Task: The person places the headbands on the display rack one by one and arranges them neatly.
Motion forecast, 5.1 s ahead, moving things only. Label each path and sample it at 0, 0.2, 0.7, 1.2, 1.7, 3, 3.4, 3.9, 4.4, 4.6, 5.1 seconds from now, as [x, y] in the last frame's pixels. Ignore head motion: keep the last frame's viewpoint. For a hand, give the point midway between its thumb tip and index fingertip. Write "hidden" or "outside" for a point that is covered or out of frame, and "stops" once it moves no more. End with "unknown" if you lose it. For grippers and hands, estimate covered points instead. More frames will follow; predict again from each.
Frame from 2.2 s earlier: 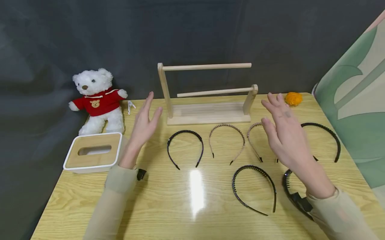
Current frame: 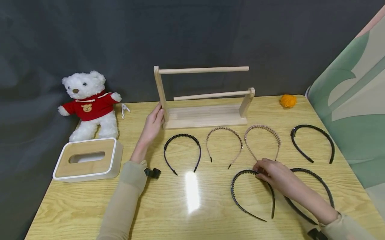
blue rhinestone headband: [248, 171] [248, 171] [248, 171] [249, 170] [250, 168] [255, 151] [256, 142] [259, 131] [261, 117] [261, 113] [262, 103]
right hand: [259, 175] [259, 174] [260, 174] [260, 174] [263, 173] [276, 161] [272, 153] [274, 144] [273, 131] [273, 128] [275, 118]

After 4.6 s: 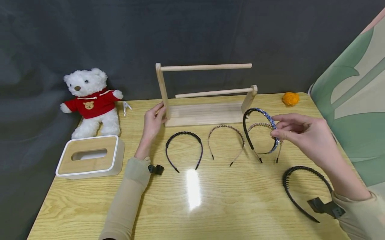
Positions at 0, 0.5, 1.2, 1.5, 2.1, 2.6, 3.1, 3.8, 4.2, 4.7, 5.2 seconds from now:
blue rhinestone headband: [263, 111] [265, 101] [269, 84] [270, 77] [272, 65] [274, 56] [270, 50] [260, 48] [254, 49] [246, 49] [237, 50]
right hand: [275, 126] [277, 116] [279, 102] [280, 96] [281, 83] [281, 75] [278, 68] [268, 66] [261, 67] [253, 67] [245, 67]

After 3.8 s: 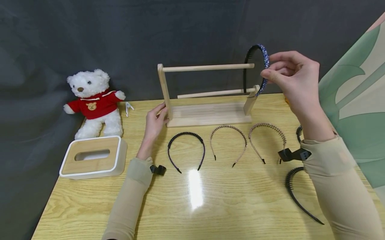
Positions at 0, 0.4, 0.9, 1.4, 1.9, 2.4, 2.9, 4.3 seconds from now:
blue rhinestone headband: [263, 47] [256, 49] [248, 49] [239, 50] [232, 53] [222, 53] [214, 53] [185, 55]
right hand: [270, 66] [264, 67] [255, 67] [247, 67] [239, 69] [230, 70] [222, 71] [193, 71]

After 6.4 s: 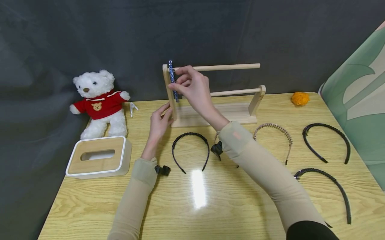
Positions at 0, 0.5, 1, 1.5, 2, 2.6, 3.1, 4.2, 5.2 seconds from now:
right hand: [176, 79] [177, 82] [190, 88] [228, 98] [262, 117] [291, 137] [307, 158] [321, 173] [321, 175]

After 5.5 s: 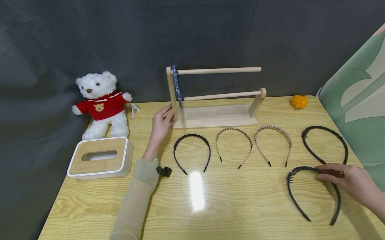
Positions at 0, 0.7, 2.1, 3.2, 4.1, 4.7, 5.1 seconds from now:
dark navy toothed headband: [309, 169] [312, 166] [310, 146] [300, 124] [294, 107] [291, 96] [289, 87]
right hand: [322, 174] [325, 171] [331, 155] [319, 135] [311, 119] [308, 110] [303, 101]

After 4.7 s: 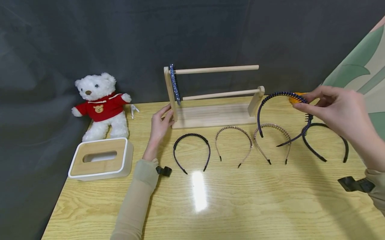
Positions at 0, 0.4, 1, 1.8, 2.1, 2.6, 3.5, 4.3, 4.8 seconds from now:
dark navy toothed headband: [289, 94] [286, 85] [285, 73] [285, 59] [284, 55] [285, 55] [273, 49] [255, 51] [245, 51]
right hand: [306, 108] [301, 98] [302, 86] [301, 70] [298, 67] [300, 67] [286, 61] [265, 61] [255, 61]

